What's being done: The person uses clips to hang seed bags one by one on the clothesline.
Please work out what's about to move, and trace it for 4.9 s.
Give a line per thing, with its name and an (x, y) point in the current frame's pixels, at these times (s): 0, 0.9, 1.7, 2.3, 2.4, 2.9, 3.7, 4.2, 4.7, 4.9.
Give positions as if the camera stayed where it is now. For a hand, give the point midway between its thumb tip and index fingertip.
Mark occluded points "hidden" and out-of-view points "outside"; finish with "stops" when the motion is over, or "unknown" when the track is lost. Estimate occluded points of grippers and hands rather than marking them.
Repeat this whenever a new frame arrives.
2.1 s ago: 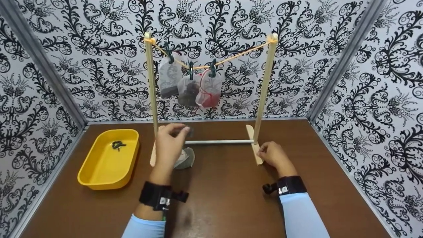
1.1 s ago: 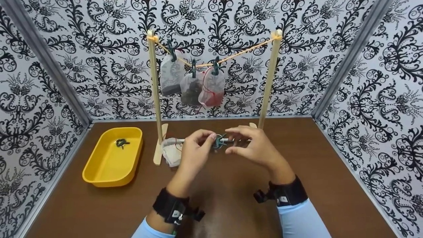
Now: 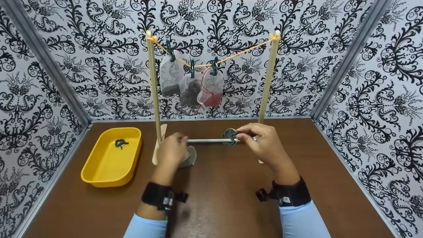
dark green clip: (230, 136) (233, 134) (238, 129) (242, 126) (241, 126) (248, 116) (232, 53) (229, 61) (226, 67) (226, 67)
mesh bag of white seeds: (186, 156) (179, 157) (195, 144) (227, 109) (229, 102) (228, 86) (224, 85) (227, 88) stops
left hand: (186, 139) (172, 146) (202, 128) (229, 96) (230, 89) (226, 71) (224, 70) (227, 70) (216, 94) (208, 104)
right hand: (237, 137) (240, 136) (247, 131) (251, 127) (251, 127) (257, 115) (237, 50) (233, 61) (245, 82) (252, 98)

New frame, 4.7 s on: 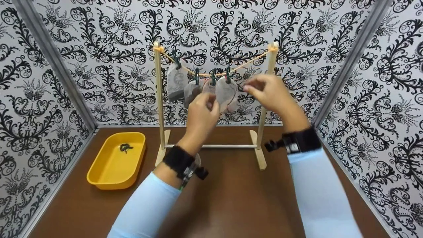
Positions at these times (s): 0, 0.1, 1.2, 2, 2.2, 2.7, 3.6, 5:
dark green clip: (126, 147) (126, 147) hidden (131, 157) (132, 159) (135, 156) (182, 131) (219, 147)
left hand: (217, 101) (209, 110) (129, 154) (127, 162) (127, 162) (131, 157) (179, 130) (217, 146)
right hand: (245, 90) (252, 104) (264, 161) (264, 161) (264, 161) (264, 161) (264, 161) (226, 149)

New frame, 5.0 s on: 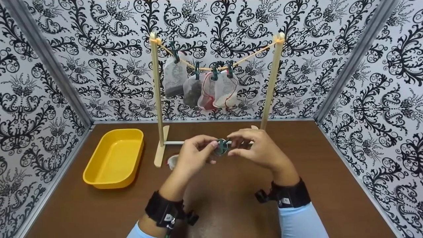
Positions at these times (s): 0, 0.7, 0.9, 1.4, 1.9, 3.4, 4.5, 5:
dark green clip: (221, 147) (239, 132) (243, 130) (248, 127) (250, 126) (267, 75) (244, 61) (243, 65)
mesh bag of gray-green seeds: (173, 161) (173, 161) (189, 161) (192, 161) (204, 160) (250, 90) (243, 99) (244, 98)
left hand: (218, 145) (171, 158) (169, 160) (173, 163) (190, 147) (239, 64) (235, 69) (236, 72)
right hand: (229, 148) (248, 135) (252, 133) (256, 131) (258, 130) (276, 80) (248, 60) (249, 61)

